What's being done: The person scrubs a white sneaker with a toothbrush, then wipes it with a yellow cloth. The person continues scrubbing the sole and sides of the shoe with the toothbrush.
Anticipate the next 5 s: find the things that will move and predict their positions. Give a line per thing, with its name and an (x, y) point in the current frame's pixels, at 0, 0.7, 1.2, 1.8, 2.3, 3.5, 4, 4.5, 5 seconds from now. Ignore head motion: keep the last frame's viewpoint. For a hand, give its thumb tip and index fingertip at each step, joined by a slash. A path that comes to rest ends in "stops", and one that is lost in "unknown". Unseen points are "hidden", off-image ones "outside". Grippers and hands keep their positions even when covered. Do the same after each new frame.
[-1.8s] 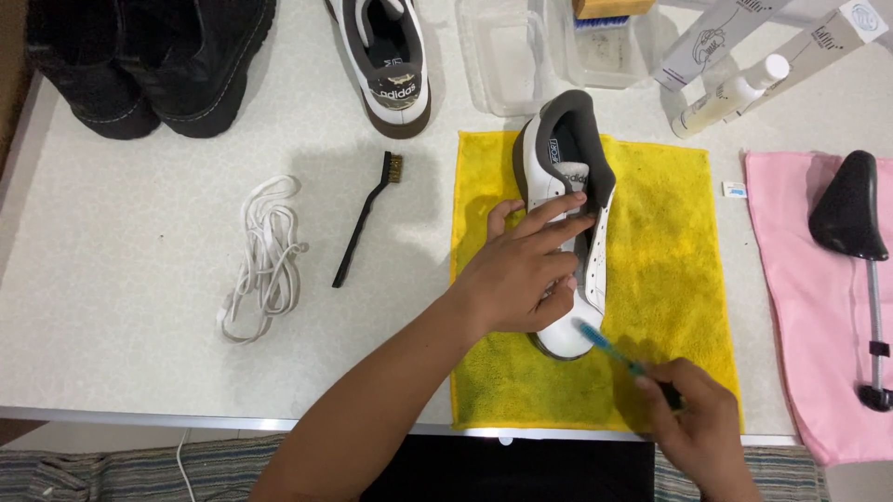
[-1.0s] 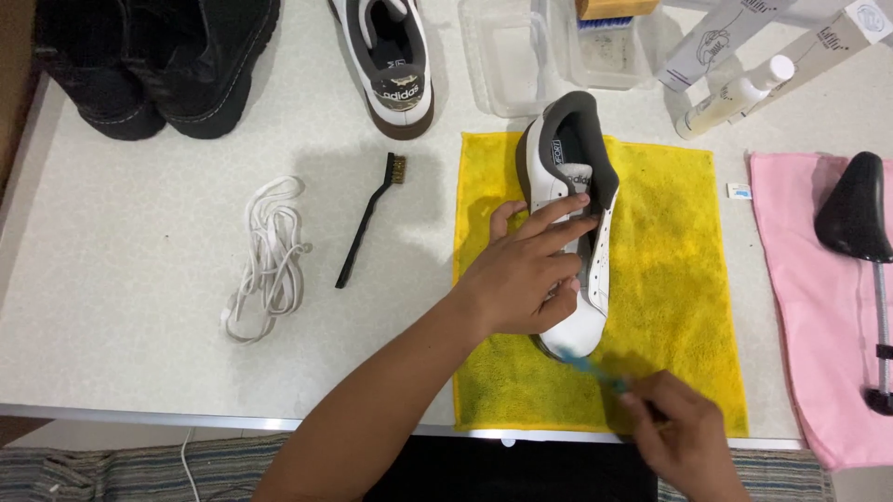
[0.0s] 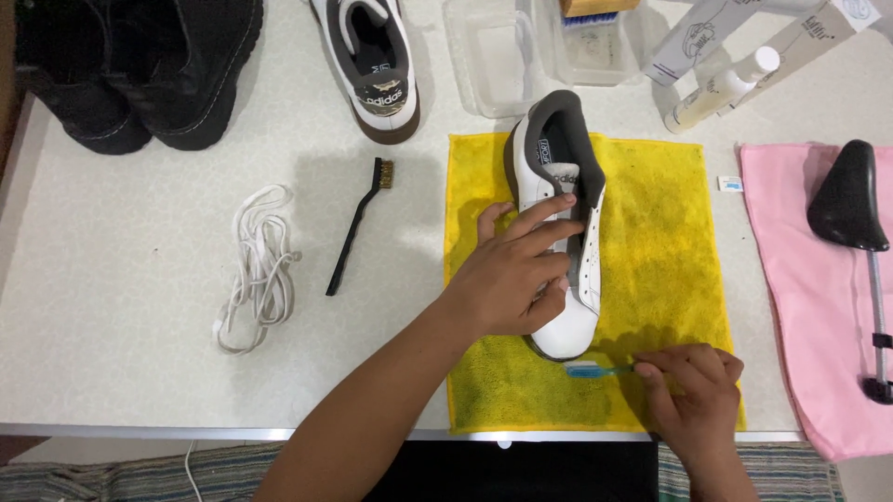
teal toothbrush: (621, 370) (633, 335) (612, 351) (633, 328) (632, 330) (639, 330) (628, 332) (610, 329) (600, 354)
left hand: (561, 282)/(548, 289) (561, 284)/(548, 293) (558, 280)/(548, 291) (569, 258)/(559, 276) (574, 268)/(568, 274) (566, 290)/(579, 262) (556, 286)/(580, 265) (551, 288)/(578, 267) (542, 291)/(579, 272)
right hand: (638, 365)/(641, 357) (655, 335)/(652, 345) (637, 348)/(634, 355) (659, 328)/(656, 334) (653, 332)/(653, 339) (659, 335)/(661, 345) (643, 338)/(655, 349) (619, 336)/(634, 343) (616, 350)/(625, 357)

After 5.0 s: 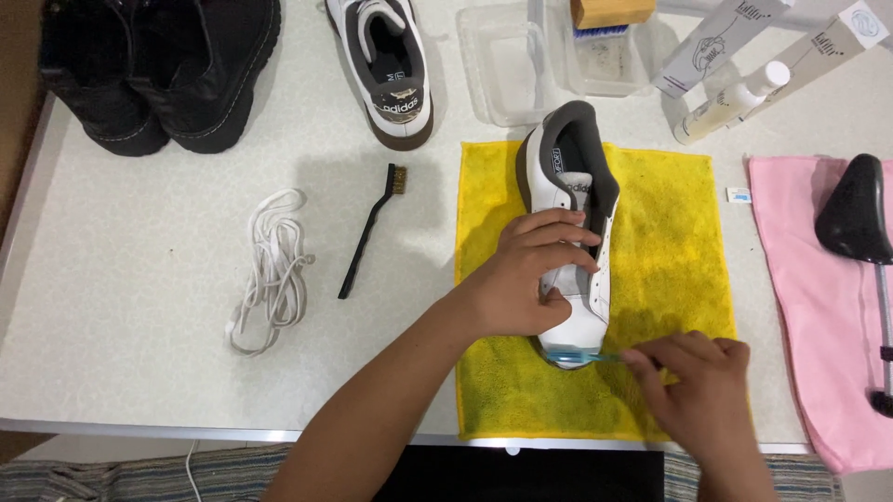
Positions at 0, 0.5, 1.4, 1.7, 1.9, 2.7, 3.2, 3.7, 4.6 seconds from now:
teal toothbrush: (608, 358) (677, 318) (619, 363) (631, 353) (634, 354) (615, 366) (715, 283) (589, 49) (579, 82)
right hand: (624, 355)/(634, 362) (705, 338)/(694, 339) (652, 377)/(636, 366) (661, 359)/(657, 350) (659, 366)/(660, 352) (653, 385)/(640, 377) (724, 321)/(735, 297) (616, 60)/(598, 47) (617, 75)/(603, 77)

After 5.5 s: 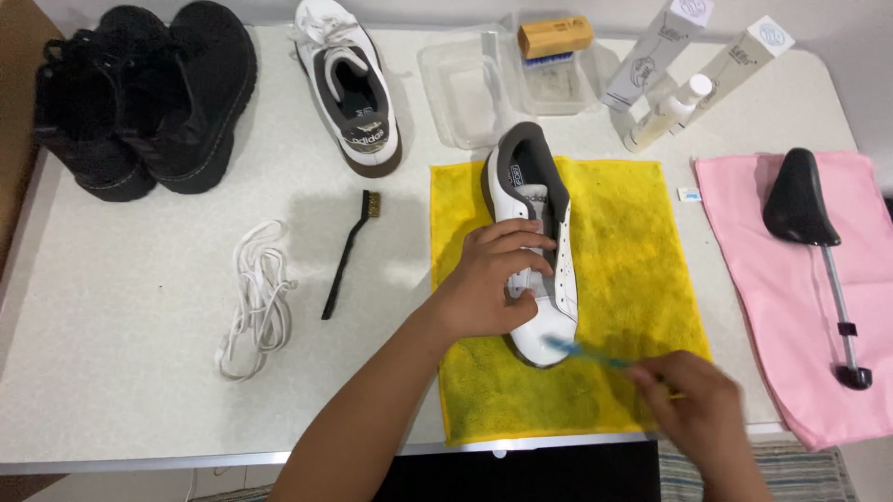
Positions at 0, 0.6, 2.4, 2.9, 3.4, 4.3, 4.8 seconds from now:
teal toothbrush: (603, 358) (610, 351) hidden hidden (580, 338) (609, 351) (603, 355)
white sneaker without laces: (534, 245) (532, 246) (547, 254) (548, 261) (544, 266) (541, 262) (538, 257)

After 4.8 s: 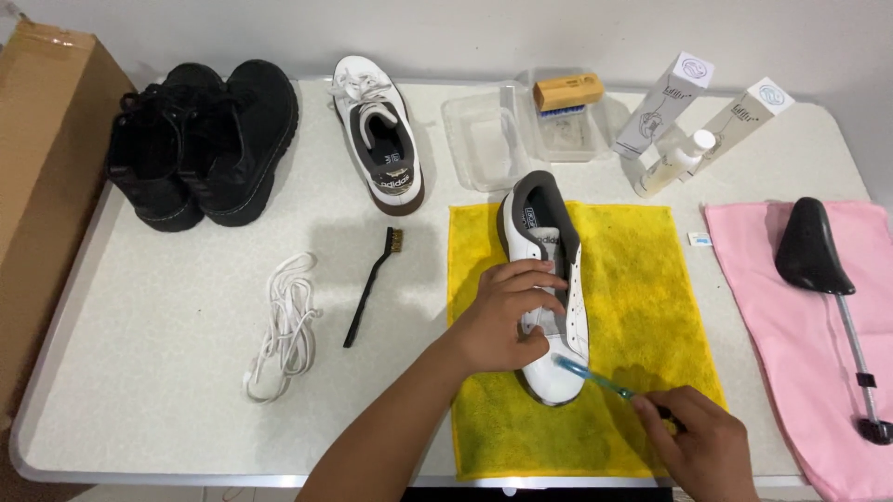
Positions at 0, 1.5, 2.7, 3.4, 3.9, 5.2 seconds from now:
teal toothbrush: (611, 386) (581, 379) (559, 406) (577, 402) (602, 386) (599, 389)
right hand: (637, 405)/(643, 405) (596, 422)/(596, 403) (567, 439)/(565, 436) (598, 438)/(590, 419) (619, 424)/(614, 411) (621, 432)/(617, 425)

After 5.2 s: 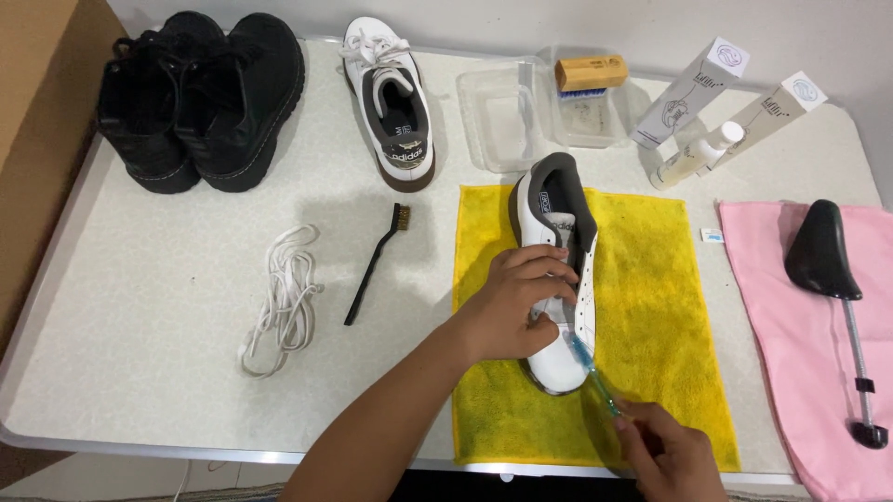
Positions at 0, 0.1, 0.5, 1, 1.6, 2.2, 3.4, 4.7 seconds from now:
teal toothbrush: (600, 383) (581, 409) (577, 408) (596, 400) (653, 371) (634, 134) (637, 130) (627, 136)
white sneaker without laces: (555, 272) (556, 272) (557, 273) (558, 274) (558, 273) (567, 280) stops
right hand: (620, 427)/(616, 419) (608, 448)/(601, 438) (597, 446)/(587, 424) (615, 442)/(611, 426) (651, 414)/(656, 391) (637, 161)/(639, 145) (668, 133)/(645, 138) (654, 134)/(636, 143)

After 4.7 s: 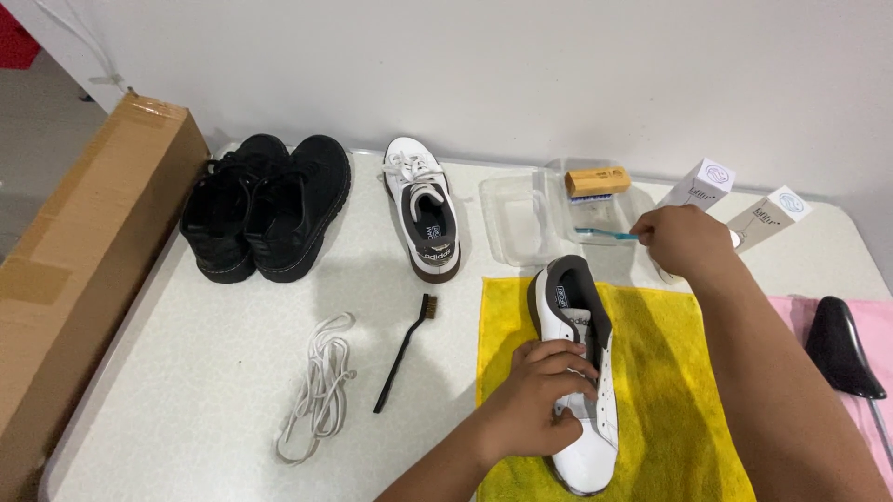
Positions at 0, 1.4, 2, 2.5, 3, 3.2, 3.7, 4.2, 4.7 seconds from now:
teal toothbrush: (622, 236) (624, 235) (586, 231) (554, 244) stops
yellow cloth: (601, 402) (601, 402) (601, 402) (601, 402) (601, 402) (611, 429) (586, 408) stops
white sneaker without laces: (578, 374) (578, 374) (579, 374) (578, 376) (580, 376) (581, 377) (565, 361) stops
left hand: (567, 418)/(592, 405) (566, 417)/(594, 406) (567, 417)/(594, 406) (567, 421)/(599, 383) (568, 386)/(567, 325) (576, 395)/(571, 330) (570, 392)/(564, 326) stops
right hand: (649, 232)/(634, 238) (648, 240)/(637, 238) (613, 247)/(606, 236) (637, 272)/(648, 237) outside outside (540, 478)/(558, 445) (534, 465)/(559, 459) (547, 468)/(557, 477)

